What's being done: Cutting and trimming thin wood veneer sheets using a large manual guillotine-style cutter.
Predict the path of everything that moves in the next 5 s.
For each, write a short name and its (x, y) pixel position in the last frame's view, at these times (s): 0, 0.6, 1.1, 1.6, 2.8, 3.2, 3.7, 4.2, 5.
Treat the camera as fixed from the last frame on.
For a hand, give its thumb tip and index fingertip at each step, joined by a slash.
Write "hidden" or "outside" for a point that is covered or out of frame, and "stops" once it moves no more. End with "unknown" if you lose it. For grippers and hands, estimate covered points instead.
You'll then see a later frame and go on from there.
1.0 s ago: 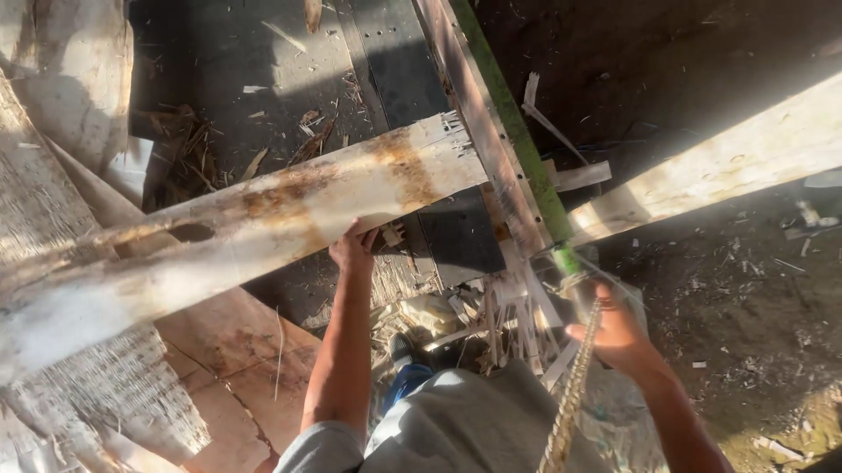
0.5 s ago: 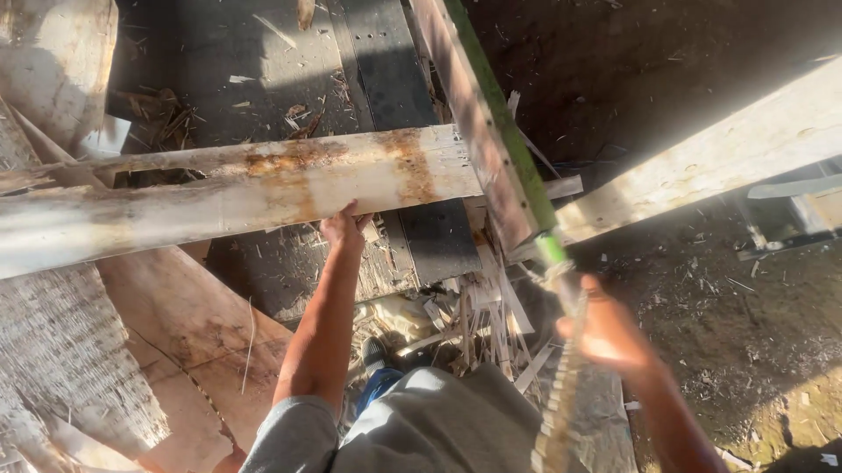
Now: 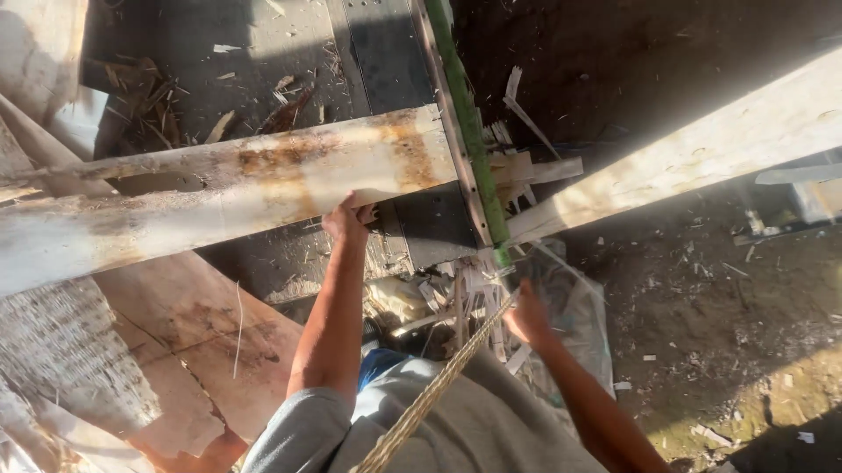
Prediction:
narrow stained veneer strip: (224, 191) (135, 235) (184, 280) (139, 256) outside stops
green cutter blade arm with handle: (460, 125) (491, 103) (477, 53) stops
wide rough-textured veneer sheet: (46, 322) (46, 322) (46, 322) (46, 322) (46, 322) (46, 322) (46, 322) outside outside
left hand: (350, 195)/(347, 194) (339, 288)/(343, 282) (299, 376)/(298, 366) outside/(134, 472) outside outside outside outside (150, 390)/(172, 376)
right hand: (510, 312)/(522, 285) (581, 316)/(551, 318) (466, 359)/(465, 330) (415, 364)/(409, 342) outside (191, 442)/(195, 406) (128, 394)/(158, 337) (39, 395)/(56, 356) (262, 421)/(267, 386)

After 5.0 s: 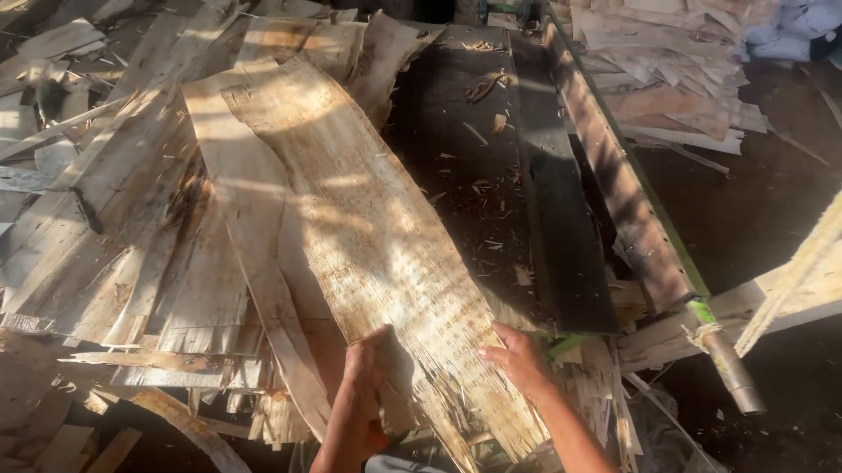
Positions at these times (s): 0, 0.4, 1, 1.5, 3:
green cutter blade arm with handle: (618, 177) (618, 177) (618, 177) (618, 177) (642, 161)
wide rough-textured veneer sheet: (368, 223) (538, 229) (580, 232) (582, 219) (593, 193)
left hand: (379, 331)/(387, 331) (518, 336)/(515, 336) (576, 371)/(571, 370) (566, 343)/(562, 342) (559, 262)/(548, 262)
right hand: (481, 353)/(481, 334) (613, 393)/(614, 371) (613, 386)/(625, 375) (610, 388)/(607, 368) (744, 331)/(727, 300)

